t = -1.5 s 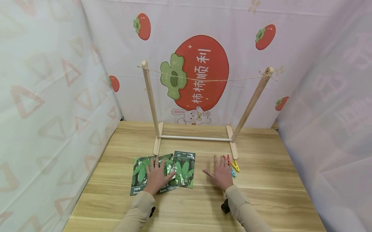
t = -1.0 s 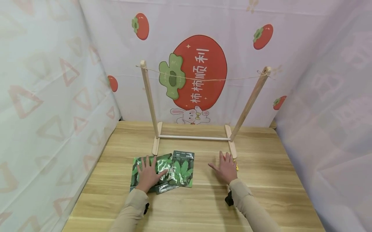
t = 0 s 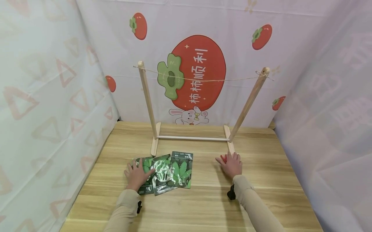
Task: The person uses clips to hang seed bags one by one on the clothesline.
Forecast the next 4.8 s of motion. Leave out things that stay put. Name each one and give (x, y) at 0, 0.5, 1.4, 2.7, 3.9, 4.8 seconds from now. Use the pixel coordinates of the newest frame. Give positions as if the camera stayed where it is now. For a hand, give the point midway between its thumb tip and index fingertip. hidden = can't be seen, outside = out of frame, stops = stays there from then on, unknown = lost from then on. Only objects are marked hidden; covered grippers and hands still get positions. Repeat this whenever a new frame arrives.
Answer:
green seed bag: (144, 175) (143, 175) (141, 174) (136, 175) (134, 164) (137, 157)
red clothes clip: (224, 159) (225, 158) (225, 157) (228, 156) (227, 147) (228, 141)
left hand: (146, 165) (142, 167) (135, 168) (125, 167) (122, 156) (124, 149)
right hand: (223, 156) (223, 160) (225, 158) (225, 154) (225, 146) (226, 140)

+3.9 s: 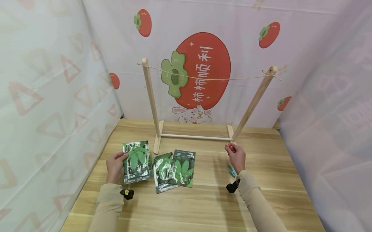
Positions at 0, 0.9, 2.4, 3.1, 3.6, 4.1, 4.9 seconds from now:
green seed bag: (137, 162) (140, 155) (135, 137) (139, 126) (142, 119) (147, 112) (161, 106)
red clothes clip: (230, 148) (232, 141) (230, 126) (227, 113) (224, 105) (219, 95) (202, 77)
left hand: (124, 154) (127, 146) (121, 127) (125, 115) (128, 107) (133, 101) (148, 96)
right hand: (228, 146) (229, 140) (229, 123) (227, 112) (225, 103) (220, 92) (204, 73)

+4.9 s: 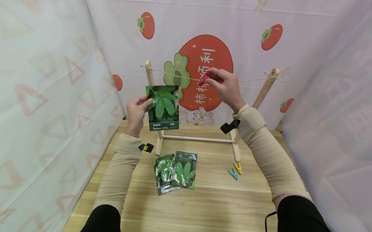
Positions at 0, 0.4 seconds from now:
red clothes clip: (204, 79) (192, 72)
right hand: (206, 74) (193, 68)

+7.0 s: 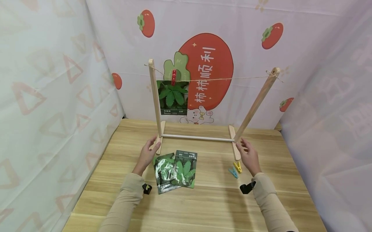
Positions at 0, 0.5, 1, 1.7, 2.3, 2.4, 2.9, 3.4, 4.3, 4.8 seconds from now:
right hand: (240, 142) (244, 148) (242, 157) (242, 165) (240, 166) (240, 167) (241, 167) (239, 165) stops

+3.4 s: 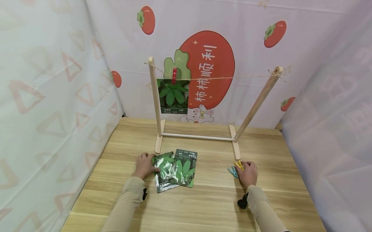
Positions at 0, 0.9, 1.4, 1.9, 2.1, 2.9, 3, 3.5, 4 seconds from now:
green seed bag: (165, 171) (163, 171) (163, 171) (162, 172) (161, 172) (156, 167) (154, 167) (152, 161) (155, 158)
yellow clothes clip: (239, 165) (239, 165) (240, 164) (239, 164) (239, 163) (242, 162) (242, 162) (243, 158) (244, 153)
left hand: (157, 164) (156, 165) (158, 165) (153, 160) (151, 160) (147, 159) (145, 158) (141, 152) (144, 148)
right hand: (240, 165) (240, 165) (239, 164) (238, 162) (238, 162) (240, 162) (240, 161) (240, 158) (243, 153)

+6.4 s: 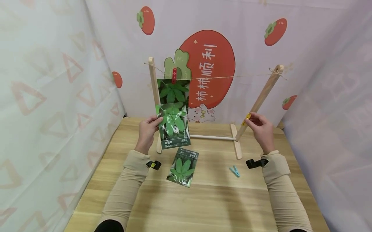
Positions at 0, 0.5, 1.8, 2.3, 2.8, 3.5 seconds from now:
green seed bag: (174, 125) (180, 121) (192, 113) (201, 109) (206, 107) (208, 103)
yellow clothes clip: (246, 119) (248, 111) (237, 84) (228, 73) (216, 70) (212, 77)
left hand: (161, 117) (168, 113) (181, 104) (190, 100) (195, 97) (197, 94)
right hand: (248, 117) (251, 107) (239, 80) (230, 69) (218, 65) (213, 72)

